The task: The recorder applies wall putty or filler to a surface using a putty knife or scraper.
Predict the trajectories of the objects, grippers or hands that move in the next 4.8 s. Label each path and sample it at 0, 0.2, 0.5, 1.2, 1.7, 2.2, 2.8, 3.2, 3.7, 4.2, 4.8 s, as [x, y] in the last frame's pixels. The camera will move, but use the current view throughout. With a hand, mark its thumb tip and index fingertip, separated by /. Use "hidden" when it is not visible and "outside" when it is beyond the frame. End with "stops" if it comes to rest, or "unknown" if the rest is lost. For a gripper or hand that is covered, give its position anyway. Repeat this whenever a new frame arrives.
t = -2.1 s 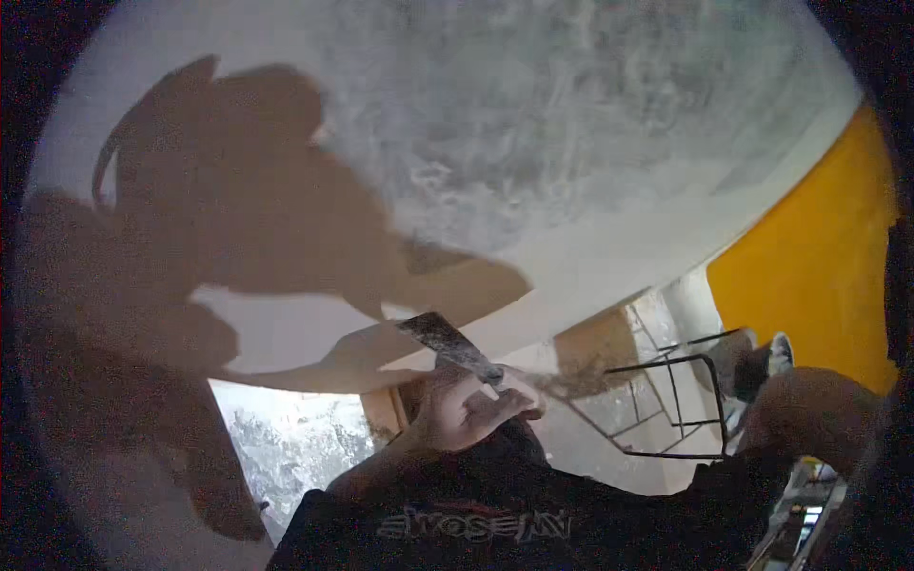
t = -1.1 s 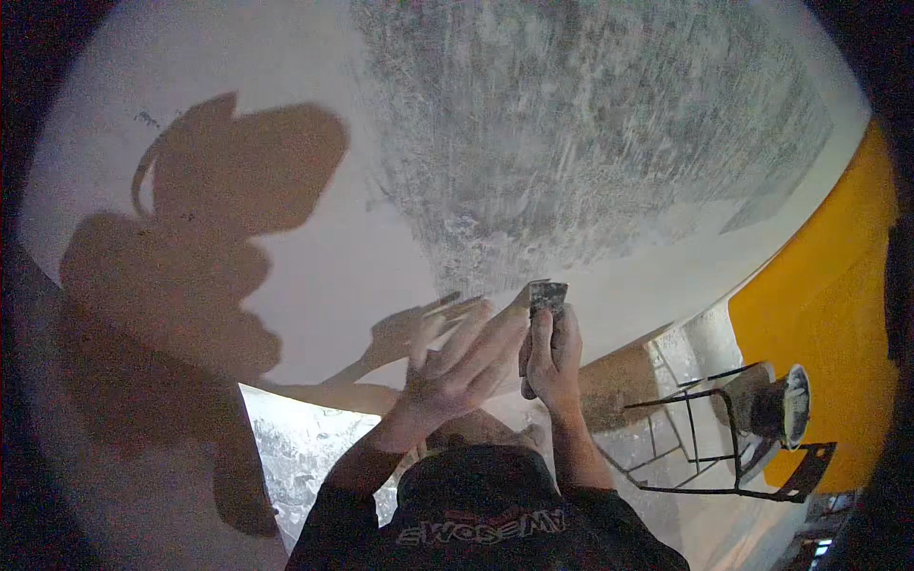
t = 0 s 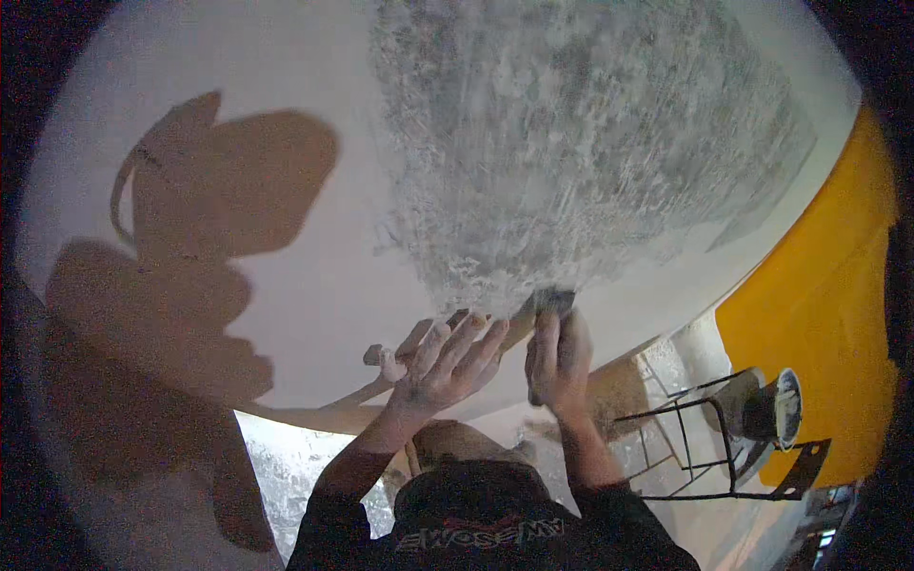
narrow metal putty knife: [551, 311] [544, 326] [546, 325] [552, 318] [552, 319] [550, 302] [548, 302] [568, 262] [503, 378] [512, 365] [518, 357]
left hand: [486, 360]/[495, 330] [488, 357]/[500, 325] [492, 357]/[503, 326] [495, 360]/[506, 332] [496, 356]/[504, 327] [486, 356]/[496, 335] [490, 374]/[496, 346] [504, 386]/[511, 363] [487, 353]/[479, 368] [496, 342]/[486, 375] [501, 331]/[499, 363]
right hand: [549, 317]/[544, 325] [542, 320]/[536, 323] [546, 319]/[543, 322] [545, 314]/[544, 315] [544, 324]/[543, 325] [533, 318]/[533, 322] [531, 312]/[534, 316] [561, 282]/[559, 287] [510, 400]/[499, 402] [515, 396]/[514, 363] [529, 380]/[527, 350]

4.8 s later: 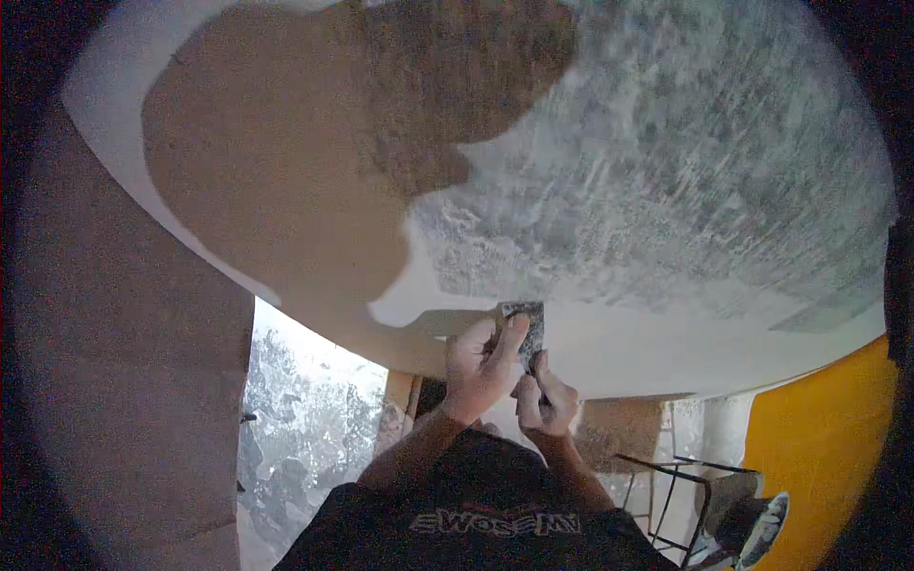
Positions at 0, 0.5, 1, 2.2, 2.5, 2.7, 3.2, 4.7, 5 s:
narrow metal putty knife: [530, 350] [536, 342] [554, 318] [563, 323] [570, 324] [556, 334] [552, 337] [541, 326] [544, 323]
left hand: [522, 315]/[508, 347] [527, 308]/[513, 349] [536, 294]/[524, 333] [543, 290]/[531, 336] [552, 296]/[537, 340] [545, 294]/[534, 338] [541, 297]/[529, 340] [521, 294]/[522, 322] [520, 291]/[509, 332]
right hand: [533, 378]/[543, 347] [540, 374]/[553, 337] [555, 358]/[563, 319] [576, 354]/[580, 372] [580, 359]/[584, 376] [572, 357]/[576, 375] [572, 365]/[573, 382] [552, 359]/[556, 372] [556, 352]/[561, 368]

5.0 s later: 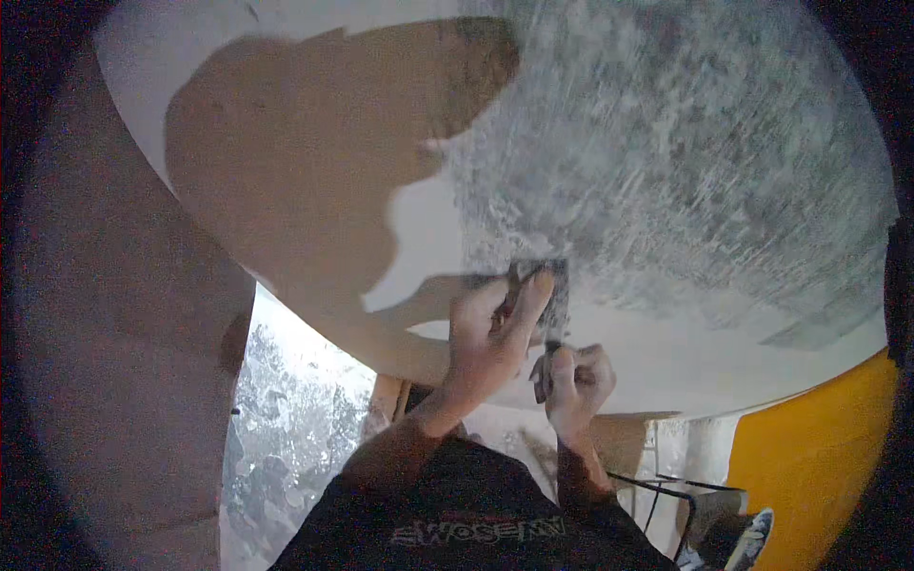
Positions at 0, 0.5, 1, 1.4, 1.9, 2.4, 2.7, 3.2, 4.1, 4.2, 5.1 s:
narrow metal putty knife: [554, 323] [538, 346] [553, 338] [570, 328] [568, 347] [581, 346] [579, 348] [598, 318] [580, 336] [581, 330] [555, 343]
left hand: [538, 288]/[522, 328] [539, 304]/[521, 339] [497, 372]/[561, 324] [522, 356]/[571, 319] [537, 361]/[576, 321] [549, 356]/[591, 311] [552, 358]/[590, 314] [535, 358]/[589, 313] [539, 358]/[588, 310] [539, 352]/[584, 309] [533, 376]/[561, 335]
right hand: [563, 352]/[565, 369] [545, 369]/[540, 370] [551, 363]/[535, 353] [559, 354]/[538, 364] [564, 362]/[549, 371] [576, 363]/[560, 366] [570, 360]/[560, 365] [575, 362]/[569, 359] [573, 350]/[569, 347] [573, 345]/[570, 340] [552, 356]/[559, 348]

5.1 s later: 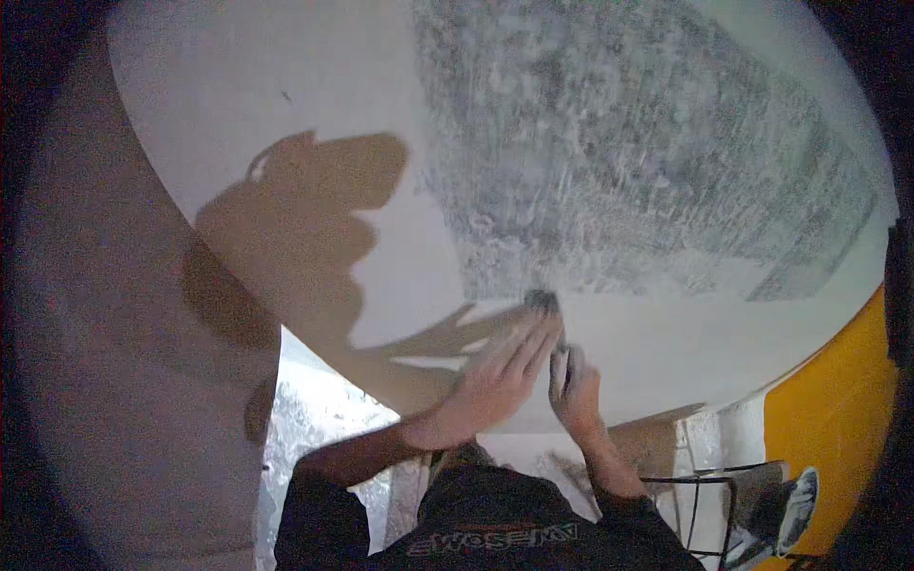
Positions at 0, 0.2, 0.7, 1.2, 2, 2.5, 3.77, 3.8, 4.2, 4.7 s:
narrow metal putty knife: [554, 340] [578, 363] [551, 387] [516, 355] [627, 354] [688, 405] [769, 518] [770, 519] [748, 545] hidden
left hand: [539, 371]/[556, 329] [529, 424]/[544, 387] [523, 406]/[525, 381] [500, 381]/[507, 376] [475, 372]/[503, 381] [556, 421]/[556, 422] [807, 449]/[807, 452] [813, 433]/[813, 438] [739, 544]/[759, 541] [720, 556]/[726, 554]
right hand: [554, 353]/[560, 346] [570, 390]/[570, 390] [555, 408]/[537, 406] [510, 399]/[528, 376] [590, 384]/[602, 386] [668, 442]/[678, 428] [750, 542]/[762, 539] [752, 544]/[764, 542] [737, 552]/[744, 552] [744, 551]/[744, 552]

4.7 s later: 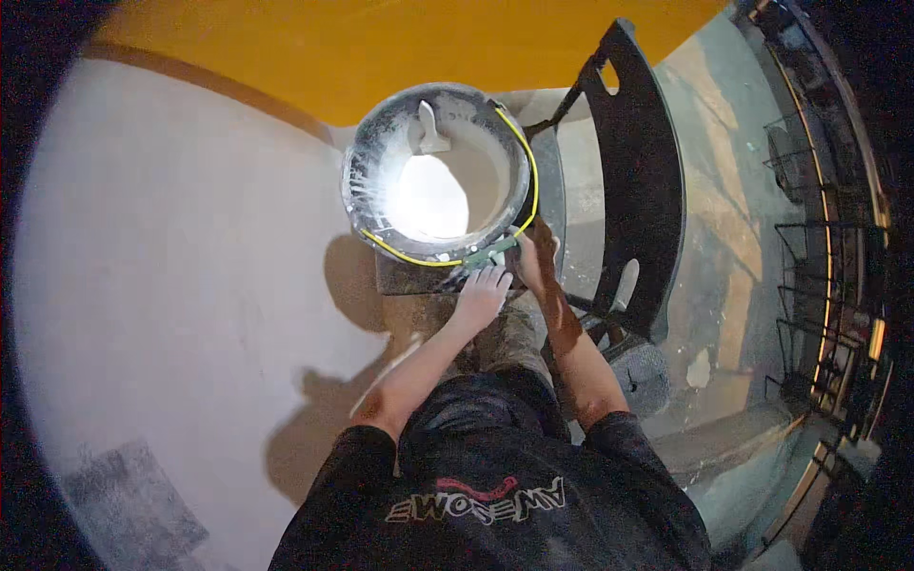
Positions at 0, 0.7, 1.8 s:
small white-handled trowel: [512, 270] [522, 276] [277, 557]
left hand: [504, 291]/[506, 277] [518, 309]/[507, 285] [291, 557]/[291, 549]
right hand: [512, 239]/[517, 229] [525, 266]/[537, 248] [295, 553]/[276, 558]

